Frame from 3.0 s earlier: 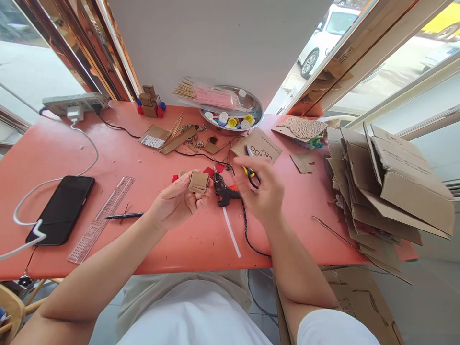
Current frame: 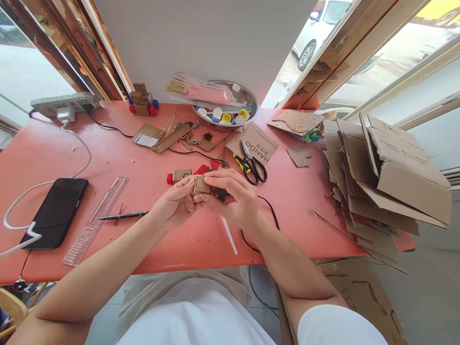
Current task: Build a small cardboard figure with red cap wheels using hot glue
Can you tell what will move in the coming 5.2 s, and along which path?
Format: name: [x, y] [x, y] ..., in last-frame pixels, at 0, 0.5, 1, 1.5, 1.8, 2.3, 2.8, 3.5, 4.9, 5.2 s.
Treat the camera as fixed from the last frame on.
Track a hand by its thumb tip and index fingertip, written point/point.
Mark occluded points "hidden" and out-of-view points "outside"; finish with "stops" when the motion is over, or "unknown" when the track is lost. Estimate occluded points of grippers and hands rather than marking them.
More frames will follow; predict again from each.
left hand: [199, 180]/[199, 178] [198, 180]/[195, 187] [200, 179]/[198, 180] [205, 182]/[198, 179] [210, 190]/[200, 184] [209, 190]/[189, 178] [208, 190]/[196, 177] [202, 186]/[202, 184] [205, 185]/[206, 186] [205, 185]/[207, 187]
right hand: [201, 192]/[199, 187] [204, 186]/[201, 186] [203, 189]/[202, 187] [207, 186]/[201, 190] [208, 186]/[204, 193] [202, 185]/[204, 185] [193, 194]/[207, 182] [197, 188]/[211, 184] [196, 185]/[214, 187] [196, 185]/[215, 187]

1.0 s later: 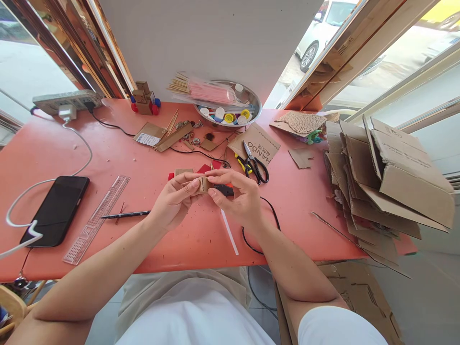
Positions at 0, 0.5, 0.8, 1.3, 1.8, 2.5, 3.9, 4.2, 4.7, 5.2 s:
left hand: [203, 179]/[200, 180] [208, 183]/[200, 179] [213, 190]/[203, 184] [212, 190]/[191, 178] [209, 190]/[198, 177] [204, 186]/[204, 184] [207, 185]/[208, 186] stops
right hand: [205, 189]/[204, 187] [209, 186]/[203, 190] [210, 186]/[206, 194] [204, 185]/[206, 185] [195, 195]/[209, 182] [199, 189]/[213, 184] [199, 186]/[216, 188] [199, 185]/[217, 188] [199, 184]/[217, 188] [197, 186]/[216, 184]

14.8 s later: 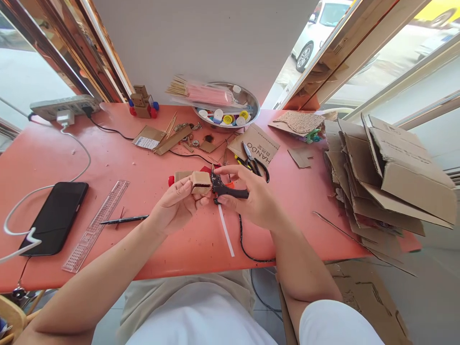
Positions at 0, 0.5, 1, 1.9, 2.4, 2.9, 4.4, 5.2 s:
small cardboard box: [201, 184] [209, 190] [209, 190] [211, 186] [208, 188] [207, 190] [208, 191] [203, 189]
left hand: [197, 181]/[204, 180] [208, 187]/[207, 188] [208, 188]/[208, 188] [212, 188]/[206, 177] [205, 183]/[202, 175] [205, 185]/[205, 179] [209, 187]/[207, 178] [204, 182]/[203, 178]
right hand: [214, 194]/[211, 177] [204, 196]/[214, 177] [207, 197]/[217, 180] [209, 196]/[216, 174] [214, 185]/[212, 184] [215, 190]/[210, 186] [206, 195]/[209, 198] [206, 195]/[199, 199]

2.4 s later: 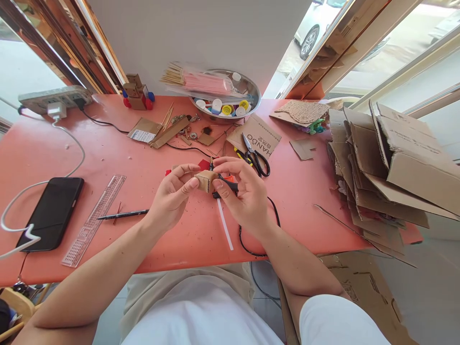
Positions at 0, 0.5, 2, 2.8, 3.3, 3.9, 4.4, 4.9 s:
left hand: [201, 176]/[199, 168] [201, 178]/[202, 172] [205, 180]/[204, 171] [202, 175]/[201, 171] [204, 181]/[200, 171] [206, 185]/[206, 176] [208, 187]/[204, 172] [207, 189]/[203, 170]
right hand: [211, 178]/[210, 177] [211, 183]/[207, 180] [203, 189]/[206, 191] [203, 189]/[196, 193] [201, 189]/[205, 193] [195, 197]/[204, 180] [204, 190]/[202, 183] [204, 190]/[205, 183]

